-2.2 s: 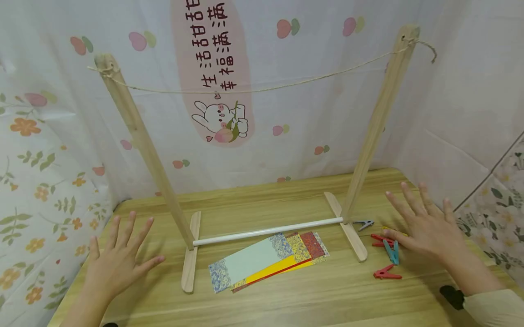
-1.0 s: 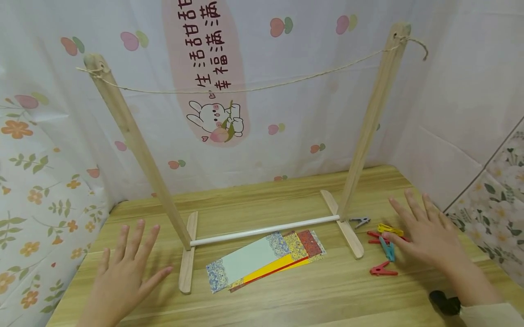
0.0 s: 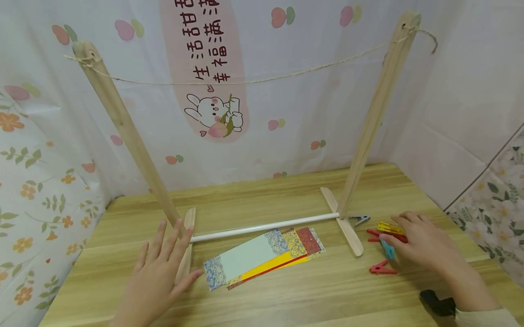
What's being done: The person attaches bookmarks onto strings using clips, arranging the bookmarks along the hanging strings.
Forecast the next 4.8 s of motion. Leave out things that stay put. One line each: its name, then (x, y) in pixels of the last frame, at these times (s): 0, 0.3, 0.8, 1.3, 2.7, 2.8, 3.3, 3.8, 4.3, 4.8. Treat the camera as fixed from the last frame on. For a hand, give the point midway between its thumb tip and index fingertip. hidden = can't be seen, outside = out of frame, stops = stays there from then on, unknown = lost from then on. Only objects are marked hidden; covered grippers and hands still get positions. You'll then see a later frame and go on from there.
pale green bookmark with blue patterned ends: (246, 257) (246, 257) (246, 257) (247, 257) (246, 258) (246, 258) (246, 265) (242, 265) (242, 259) (238, 246)
light blue clip: (388, 250) (388, 250) (388, 250) (390, 247) (393, 244) (394, 243) (404, 239) (400, 234) (396, 234) (384, 230)
left hand: (199, 251) (211, 249) (228, 254) (238, 258) (237, 266) (235, 266) (231, 267) (227, 267) (226, 261) (219, 254)
right hand: (388, 229) (388, 234) (388, 244) (389, 244) (394, 249) (395, 248) (403, 243) (399, 233) (395, 235) (383, 229)

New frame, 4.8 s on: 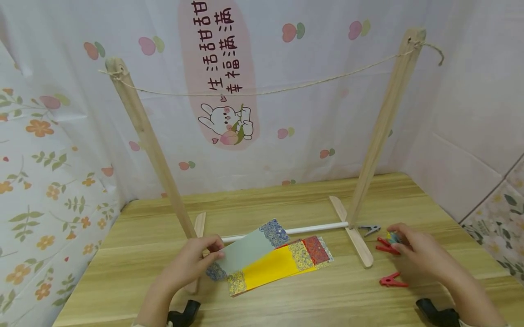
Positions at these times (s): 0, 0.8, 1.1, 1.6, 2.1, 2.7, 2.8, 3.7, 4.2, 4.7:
pale green bookmark with blue patterned ends: (246, 251) (234, 240) (228, 228) (218, 214) (204, 204) (193, 189) (191, 185) (177, 162) (175, 156) (174, 156)
light blue clip: (395, 240) (361, 230) (342, 227) (311, 212) (285, 197) (249, 174) (244, 171) (190, 119) (174, 94) (164, 87)
left hand: (227, 258) (213, 251) (206, 243) (201, 234) (192, 226) (187, 213) (186, 211) (175, 189) (173, 183) (172, 180)
right hand: (393, 239) (360, 229) (343, 223) (315, 208) (287, 191) (253, 169) (246, 164) (192, 110) (177, 86) (166, 74)

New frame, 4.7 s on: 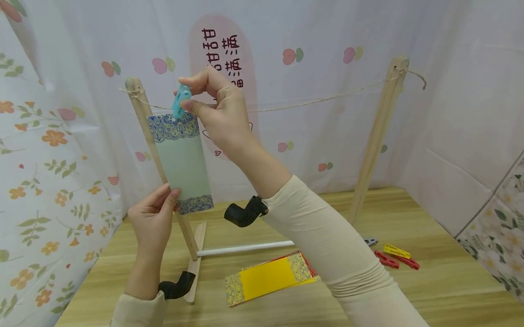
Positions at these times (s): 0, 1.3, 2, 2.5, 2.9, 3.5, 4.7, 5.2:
light blue clip: (180, 103) (177, 106) (173, 107) (174, 109) (173, 114) stops
left hand: (179, 187) (177, 185) (178, 185) (180, 188) (173, 190) (164, 199) (200, 230) (228, 243)
right hand: (182, 92) (173, 94) (169, 94) (176, 97) (187, 101) (201, 104) (265, 155) (304, 182)

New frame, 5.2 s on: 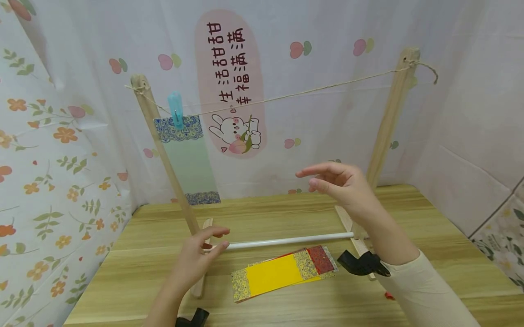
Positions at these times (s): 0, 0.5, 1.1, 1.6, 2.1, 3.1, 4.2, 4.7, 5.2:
yellow bookmark with patterned ends: (273, 274) (273, 274) (273, 274) (275, 273) (275, 274) (273, 274) (274, 271) (275, 266) (276, 254)
yellow clip: (406, 251) (406, 251) (406, 251) (406, 251) (406, 251) (402, 249) (398, 248) (395, 242) (390, 242)
left hand: (233, 239) (255, 253) (264, 263) (259, 273) (263, 274) (259, 281) (256, 269) (257, 266) (257, 259)
right hand: (309, 179) (356, 189) (394, 203) (411, 207) (410, 222) (402, 246) (398, 247) (396, 239) (392, 237)

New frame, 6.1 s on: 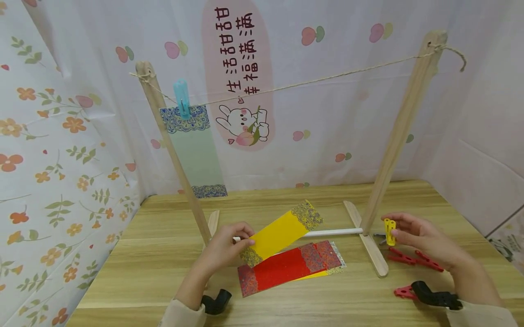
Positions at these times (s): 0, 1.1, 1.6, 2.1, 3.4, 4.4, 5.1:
yellow bookmark with patterned ends: (280, 234) (262, 208) (251, 196) (245, 190) (229, 166) (231, 160) (230, 157)
yellow clip: (390, 232) (357, 227) (337, 210) (314, 195) (255, 140) (233, 108) (230, 94)
left hand: (258, 243) (241, 228) (235, 219) (231, 215) (223, 196) (227, 188) (227, 186)
right hand: (392, 226) (359, 220) (339, 204) (316, 189) (261, 133) (241, 102) (236, 88)

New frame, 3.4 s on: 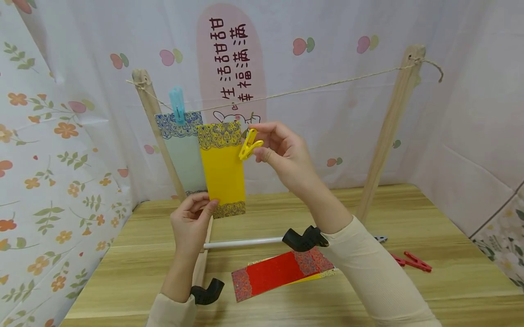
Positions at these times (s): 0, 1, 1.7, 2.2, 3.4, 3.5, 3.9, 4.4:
yellow bookmark with patterned ends: (224, 171) (225, 164) stops
yellow clip: (249, 144) (228, 114) (225, 101) (222, 97) (221, 106) (221, 107) (218, 106) (217, 109)
left hand: (217, 200) (222, 192) stops
right hand: (254, 138) (236, 108) (231, 95) (227, 87) (221, 93) (221, 94) (219, 93) (216, 98)

